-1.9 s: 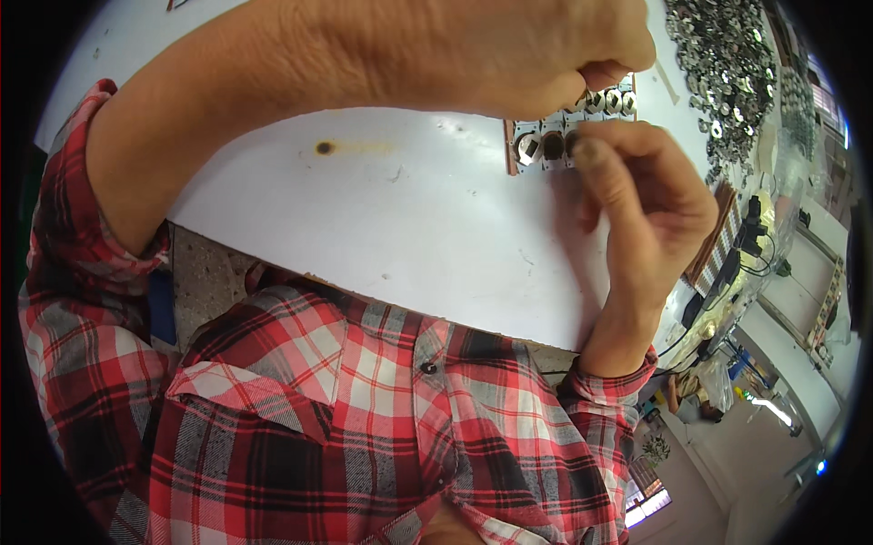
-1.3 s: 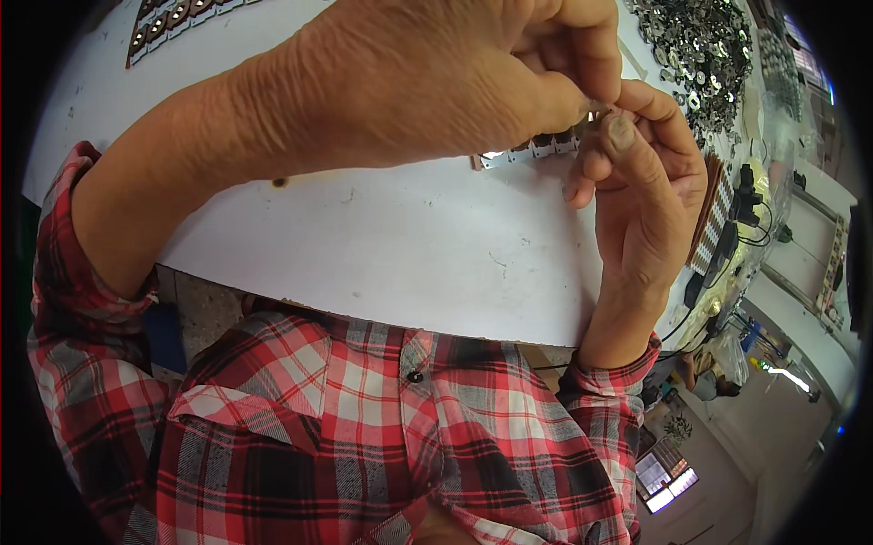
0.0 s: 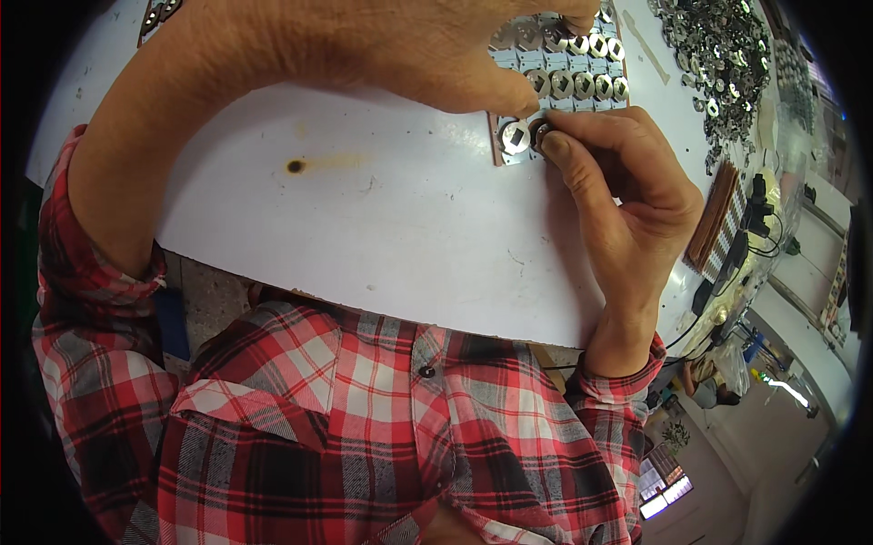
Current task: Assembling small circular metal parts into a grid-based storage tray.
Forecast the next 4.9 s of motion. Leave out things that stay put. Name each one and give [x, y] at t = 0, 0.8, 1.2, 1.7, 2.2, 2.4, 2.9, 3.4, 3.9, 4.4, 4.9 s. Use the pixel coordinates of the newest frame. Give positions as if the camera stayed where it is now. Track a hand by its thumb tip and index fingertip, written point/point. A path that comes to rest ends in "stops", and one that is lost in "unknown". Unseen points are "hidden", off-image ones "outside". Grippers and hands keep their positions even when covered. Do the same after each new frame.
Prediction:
grid tray filled with metal parts: [557, 61] [568, 30] [603, 40] [581, 61] stops
small round metal part: hidden hidden [682, 153] [658, 186] [720, 163] [717, 151] [751, 186] [706, 159] [683, 128] [684, 137] [674, 134]
small round metal part: hidden hidden [682, 153] [662, 186] [725, 162] [738, 148] [785, 183] [686, 139] [691, 132] [704, 150] hidden
left hand: [514, 69]/[540, 22] [589, 87]/[639, 46] [628, 100]/[679, 72] [543, 46]/[590, 21] [586, 47]/[632, 30] [607, 123]/[647, 99] [597, 175]/[616, 153] [582, 131]/[597, 127] [602, 128]/[607, 126] [610, 136]/[614, 133] [594, 103]/[618, 85]
right hand: [560, 139]/[564, 113] [628, 112]/[638, 82] [689, 121]/[692, 104] [602, 213]/[631, 185] [645, 178]/[683, 145] [601, 204]/[661, 143] [607, 220]/[659, 164] [643, 171]/[636, 126] [625, 161]/[642, 135] [616, 158]/[655, 104] [659, 146]/[642, 120]

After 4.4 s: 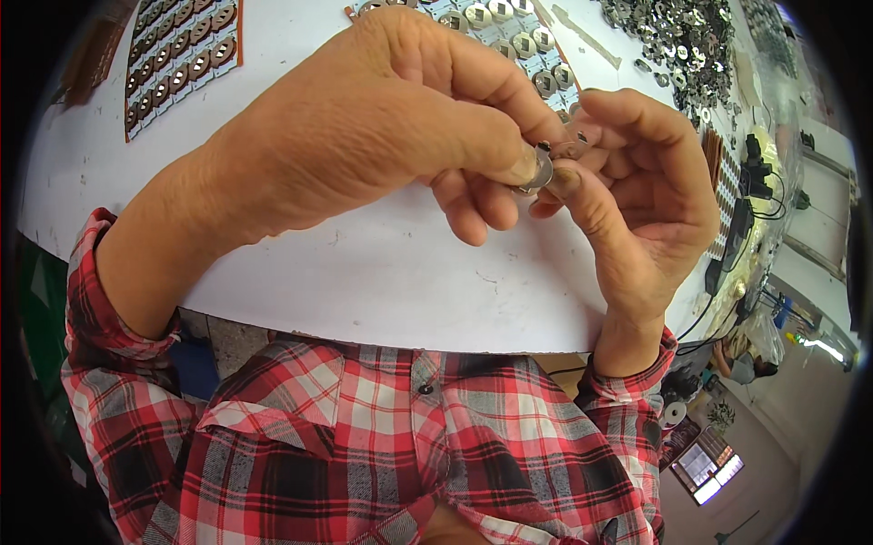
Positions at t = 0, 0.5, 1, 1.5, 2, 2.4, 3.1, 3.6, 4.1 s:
grid tray filled with metal parts: [498, 41] [498, 41] [501, 108] [509, 112] [497, 101] [522, 95] [518, 105] [506, 41] [510, 84]
small round metal part: [573, 143] [589, 135] [544, 150] [523, 164] [515, 157] [515, 165] [509, 151] stops
small round metal part: [536, 170] hidden hidden hidden hidden hidden [550, 133] [611, 115] [556, 147]
left hand: [536, 151]/[554, 142] [515, 122]/[542, 94] [502, 82]/[500, 97] [486, 92]/[488, 104] [455, 113]/[444, 108] [448, 118]/[443, 107] [551, 144]/[600, 128] [504, 133]/[559, 106] [492, 137]/[511, 113]
right hand: [560, 167]/[591, 100] [607, 141]/[588, 119] [556, 152]/[544, 126] [537, 167]/[532, 147] [533, 163]/[531, 144] [530, 180]/[526, 163] [584, 124]/[549, 101] [625, 118]/[615, 86] [565, 143]/[570, 117]

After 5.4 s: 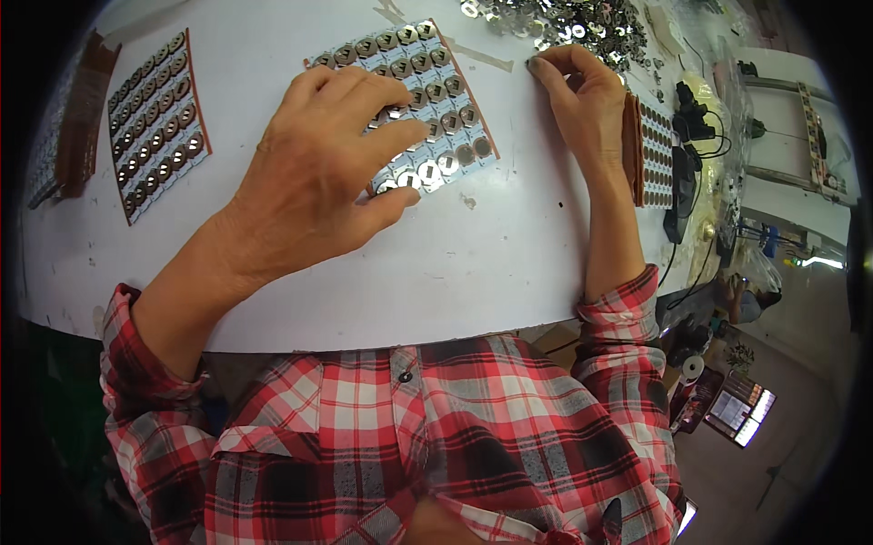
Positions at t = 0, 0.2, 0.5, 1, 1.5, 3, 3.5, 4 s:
grid tray filled with metal parts: [406, 106] [401, 105] [403, 104] [395, 106] [393, 108] [396, 92] [403, 92] [397, 98]
small round metal part: [532, 64] [525, 83] [506, 139] [485, 143] [478, 154] [462, 150] stops
small round metal part: hidden hidden [557, 63] [557, 63] [557, 63] [557, 63] [559, 82] [485, 140]
left hand: [382, 188]/[417, 132] [380, 188]/[415, 133] [378, 186]/[416, 128] [393, 203]/[434, 148] [395, 198]/[444, 156] [412, 184]/[434, 129] [417, 175]/[447, 125] [425, 171]/[449, 126]
right hand: [540, 61]/[542, 56] [526, 87]/[533, 93] [515, 134]/[508, 124] [508, 141]/[504, 123] [486, 153]/[484, 143] [477, 159]/[471, 141] [557, 82]/[556, 71] [491, 142]/[485, 126]

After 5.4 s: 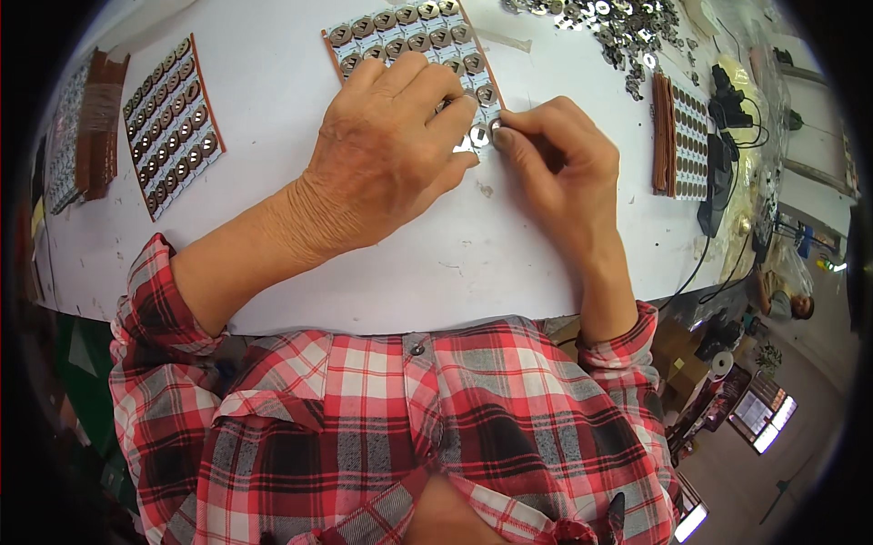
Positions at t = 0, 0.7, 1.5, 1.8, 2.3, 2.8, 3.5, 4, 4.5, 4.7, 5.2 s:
grid tray filled with metal parts: [416, 79] [420, 78] [424, 84] [419, 78] [381, 101] [172, 119] [164, 132] stops
empty grid tray with dark circles: [689, 142] [689, 142] [689, 142] [689, 142] [689, 142] [689, 142] [716, 152] [504, 127] [473, 166] [478, 161] [470, 154]
left hand: [446, 156]/[469, 110] [445, 154]/[471, 110] [445, 154]/[470, 110] [438, 153]/[468, 106] [389, 190]/[403, 160] [190, 185]/[184, 131] [392, 213]/[433, 161] [416, 159]/[414, 43] [412, 179]/[423, 121] [424, 228]/[448, 165] [442, 271]/[467, 196]
right hand: [506, 139]/[508, 121] [499, 143]/[507, 127] [498, 148]/[500, 138] [510, 130]/[512, 122] [619, 113]/[613, 113] [666, 169]/[690, 166] [715, 179]/[718, 179] [493, 197]/[521, 179] [593, 38]/[571, 8] [629, 51]/[622, 34] [579, 99]/[576, 78]

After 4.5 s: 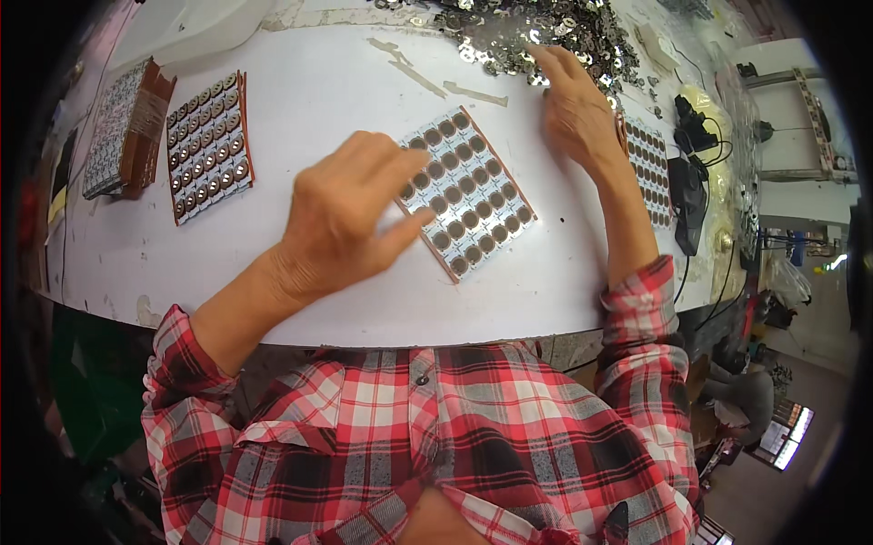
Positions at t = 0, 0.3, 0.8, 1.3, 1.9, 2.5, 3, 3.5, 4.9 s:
empty grid tray with dark circles: [461, 192] [465, 190] [459, 188] [453, 185] [486, 205] [476, 205] [481, 210] [482, 204] [464, 205]
small round metal part: hidden [545, 129] [548, 140] [529, 152] [490, 157] [441, 165] [431, 173] [512, 108] [436, 148]
left hand: [413, 210]/[422, 158] [423, 254]/[442, 196] [439, 294]/[458, 224] [428, 292]/[450, 223] [478, 293]/[475, 247] [446, 338]/[474, 257] [447, 340]/[474, 266] [446, 346]/[473, 268] [446, 293]/[473, 236]
right hand: [559, 88]/[539, 65] [590, 94]/[581, 80] [552, 143]/[548, 126] [559, 153]/[553, 140] [524, 156]/[522, 157] [449, 160]/[444, 146] [444, 170]/[439, 162] [515, 107]/[515, 95] [441, 146]/[439, 134]

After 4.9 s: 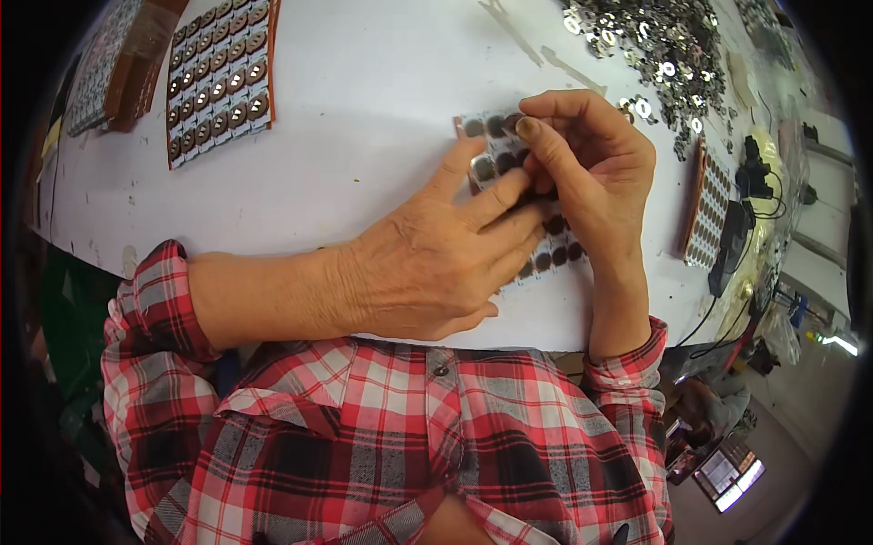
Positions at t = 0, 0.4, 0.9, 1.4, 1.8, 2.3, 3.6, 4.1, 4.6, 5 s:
empty grid tray with dark circles: [529, 198] [539, 214] [508, 199] [508, 198] [527, 198] [568, 228] stops
stack of empty grid trays: [707, 207] [707, 207] [707, 207] [707, 207] [707, 207] [707, 207] [668, 252] [678, 253] [691, 247] [689, 238]
small round metal part: [517, 124] [500, 148] [457, 142] [457, 146] [483, 138] [483, 138] [483, 138] [483, 138] [483, 138] hidden
left hand: [485, 290]/[532, 236] [499, 294]/[523, 252] [468, 315]/[499, 259] [461, 311]/[502, 248] [468, 311]/[517, 254] [525, 240]/[570, 187] [715, 240]/[662, 193] [725, 256]/[698, 208] [661, 230]/[638, 228] [680, 164]/[676, 148]
right hand: [526, 126]/[526, 110] [513, 150]/[514, 134] [472, 162]/[474, 146] [470, 160]/[465, 147] [602, 129]/[600, 109] [722, 277]/[721, 263] [621, 283]/[631, 284] [639, 232]/[652, 237] [673, 273]/[719, 257] [675, 254]/[717, 239]

